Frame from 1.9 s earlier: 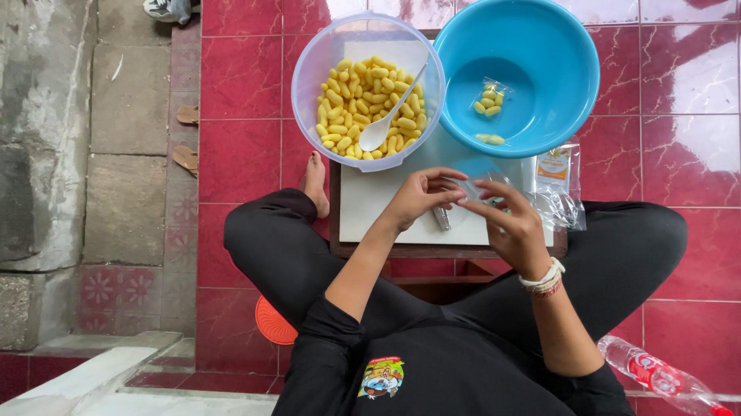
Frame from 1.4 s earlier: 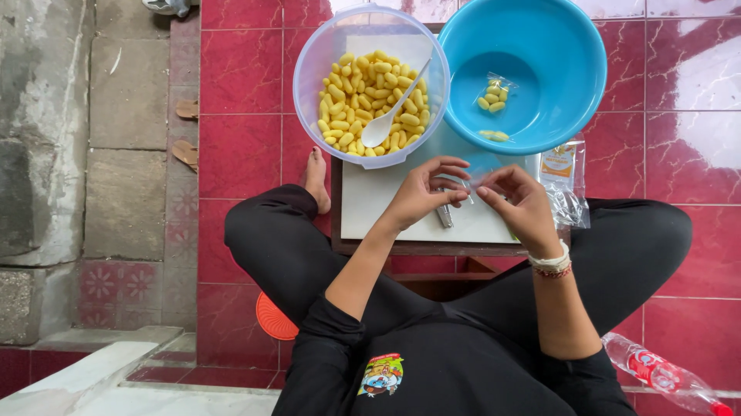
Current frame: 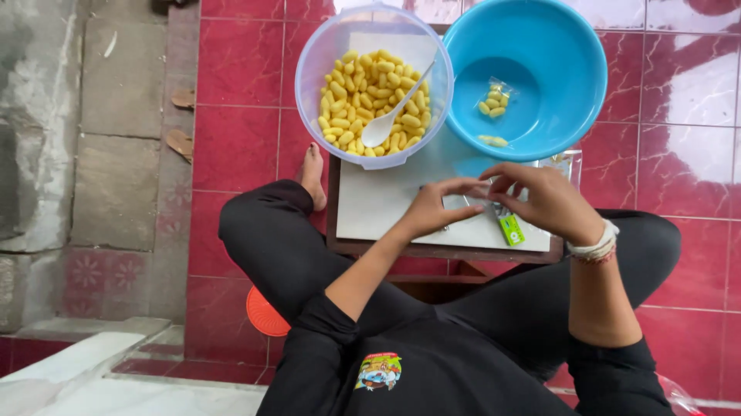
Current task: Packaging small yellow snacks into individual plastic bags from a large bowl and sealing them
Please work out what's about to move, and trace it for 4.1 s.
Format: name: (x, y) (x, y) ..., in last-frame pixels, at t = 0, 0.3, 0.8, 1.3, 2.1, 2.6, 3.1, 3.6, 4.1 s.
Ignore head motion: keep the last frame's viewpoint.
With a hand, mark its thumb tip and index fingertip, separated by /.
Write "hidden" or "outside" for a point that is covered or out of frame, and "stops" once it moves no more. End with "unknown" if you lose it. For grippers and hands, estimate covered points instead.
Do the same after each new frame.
small clear plastic snack bag: (475, 199) (457, 198) (450, 201) (448, 197) (367, 101) (342, 93) (348, 90) (368, 86) (337, 84)
white plastic spoon: (386, 121) (386, 121) (383, 129) (367, 126) (383, 113) (375, 118) (372, 124) (370, 130) (374, 100)
left hand: (483, 211)/(488, 183) (477, 203)/(480, 199) (475, 210)/(469, 209) (469, 206)/(466, 196) (390, 104)/(382, 88) (367, 85)/(359, 72) (374, 89)/(364, 76) (369, 85)/(360, 82) (324, 84)/(324, 67)
right hand: (492, 199)/(484, 177) (469, 165)/(465, 144) (392, 95)/(396, 111) (393, 108)/(388, 120) (382, 78)/(390, 97) (384, 101)/(393, 115) (380, 114)/(387, 113) (380, 124)/(404, 107) (392, 85)/(396, 84)

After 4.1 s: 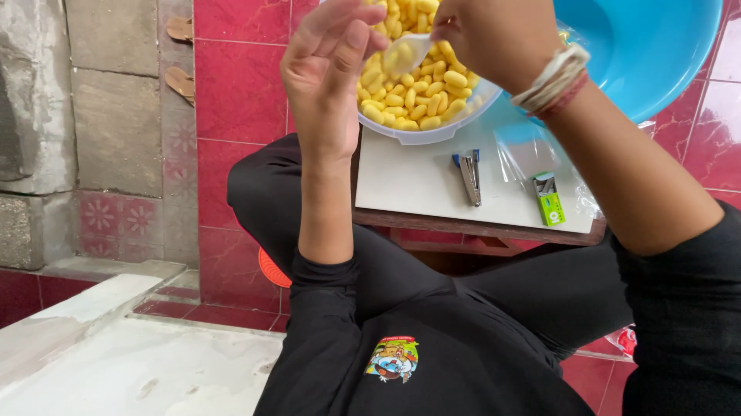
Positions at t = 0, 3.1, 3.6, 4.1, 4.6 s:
small clear plastic snack bag: (376, 32) (419, 36) (398, 42) stops
white plastic spoon: (413, 49) (442, 46) (409, 102) (409, 104) (419, 92)
left hand: (359, 31)/(359, 6) (435, 56)/(412, 6) (417, 51)/(391, 10) (419, 57)/(395, 9) (420, 63)/(396, 12)
right hand: (434, 25)/(440, 25) (539, 14)/(524, 23) (425, 69)/(444, 71) (427, 87)/(438, 81) (448, 77)/(447, 72)

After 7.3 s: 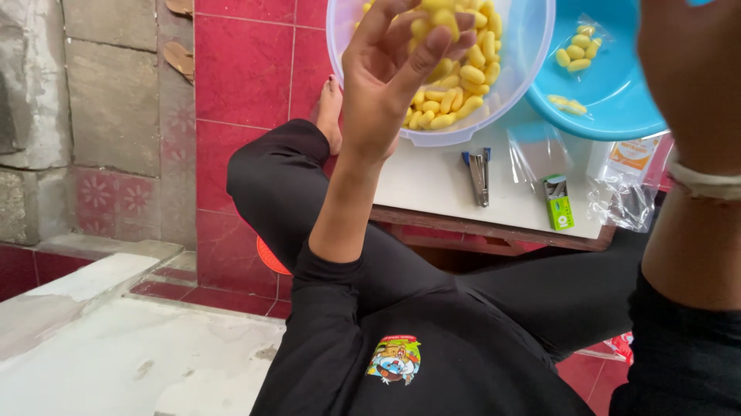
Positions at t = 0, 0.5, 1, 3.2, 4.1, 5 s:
small clear plastic snack bag: (438, 25) (441, 34) (427, 49) (473, 63) (533, 156) (565, 206)
white plastic spoon: hidden hidden hidden (490, 50) (429, 84) (429, 84)
left hand: (445, 38)/(436, 2) (442, 32)/(443, 10) (439, 45)/(433, 34) (457, 62)/(464, 19) (544, 134)/(556, 111) (579, 213)/(588, 162)

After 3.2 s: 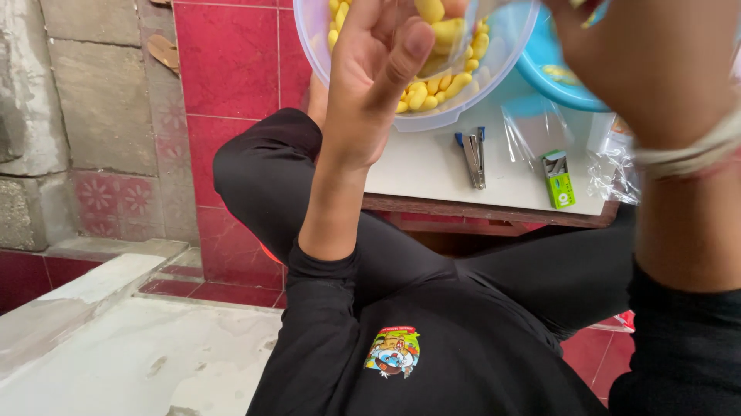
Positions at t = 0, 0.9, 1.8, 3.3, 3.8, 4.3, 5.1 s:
small clear plastic snack bag: (445, 32) (517, 132) (555, 184) (541, 227) (531, 217) (524, 207) (520, 211)
white plastic spoon: (475, 17) (411, 61) stops
left hand: (424, 32)/outside (526, 107)/(539, 80) (569, 192)/(577, 134) (546, 215)/(555, 197) (522, 192)/(541, 181) (512, 191)/(527, 191) (504, 194)/(513, 164)
right hand: (529, 9)/(523, 7) (555, 92)/(601, 63) (571, 156)/(637, 104) (568, 201)/(567, 193) (553, 199)/(557, 178) (552, 191)/(542, 199) (538, 206)/(542, 200)

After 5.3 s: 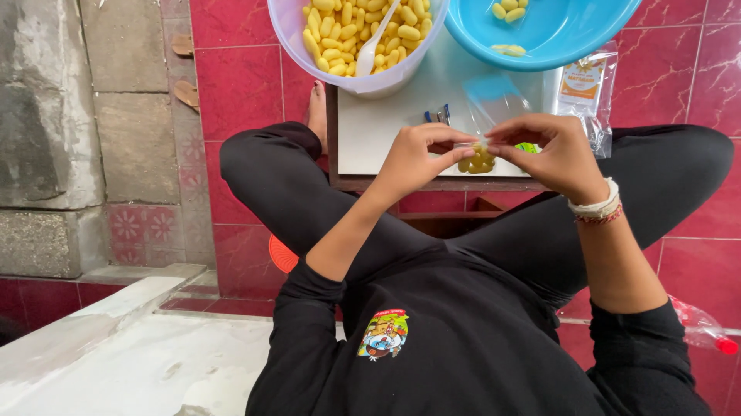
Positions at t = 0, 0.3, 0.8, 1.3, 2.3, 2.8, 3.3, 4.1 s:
small clear plastic snack bag: (476, 158) (473, 160) (457, 134) (436, 133) (435, 122) (449, 127) (451, 126) (469, 104)
small blue and metal stapler: (440, 125) (440, 125) (440, 125) (440, 125) (470, 135) (474, 131) (475, 128) (492, 115)
left hand: (472, 151)/(474, 137) (471, 146)/(472, 140) (454, 127)/(451, 107) (458, 140)/(443, 106) (450, 142)/(438, 81) (462, 146)/(459, 84) (463, 147)/(464, 83) (465, 129)/(460, 81)
right hand: (488, 151)/(489, 135) (490, 145)/(489, 131) (474, 130)/(478, 127) (473, 132)/(483, 128) (470, 149)/(458, 122) (471, 146)/(465, 125) (475, 143)/(472, 123) (487, 117)/(490, 104)

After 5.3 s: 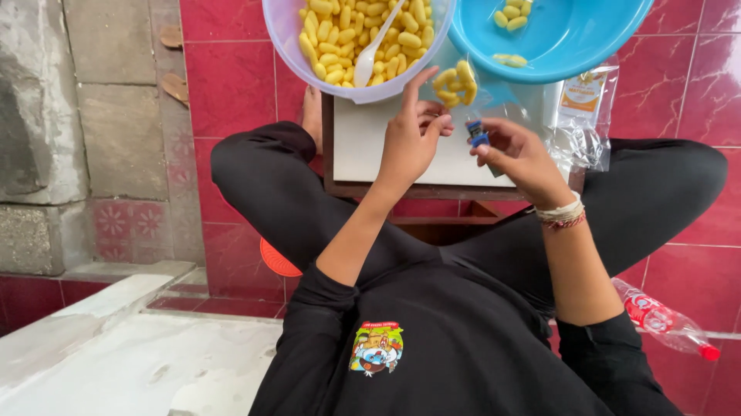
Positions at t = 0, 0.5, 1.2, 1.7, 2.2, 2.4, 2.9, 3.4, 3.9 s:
small clear plastic snack bag: (456, 86) (467, 93) (488, 92) outside outside stops
small blue and metal stapler: (480, 141) (473, 142) (499, 129) (475, 155) (457, 152) stops
empty small clear plastic bag: hidden hidden hidden hidden (499, 109) (499, 109) (495, 108) (489, 109) (488, 99)
left hand: (448, 117)/(437, 71) (455, 127)/(449, 81) (473, 122)/(479, 77) (548, 14)/outside (501, 193)/(505, 175) (480, 183)/(479, 153) (457, 174)/(457, 148) (478, 131)/(463, 99) (436, 94)/(439, 68)
right hand: (474, 149)/(470, 123) (472, 143)/(471, 122) (487, 128)/(492, 118) (447, 148)/(460, 130) (441, 147)/(454, 124) (441, 152)/(448, 121) (476, 126)/(484, 108) (498, 123)/(504, 110) (516, 77)/(504, 58)

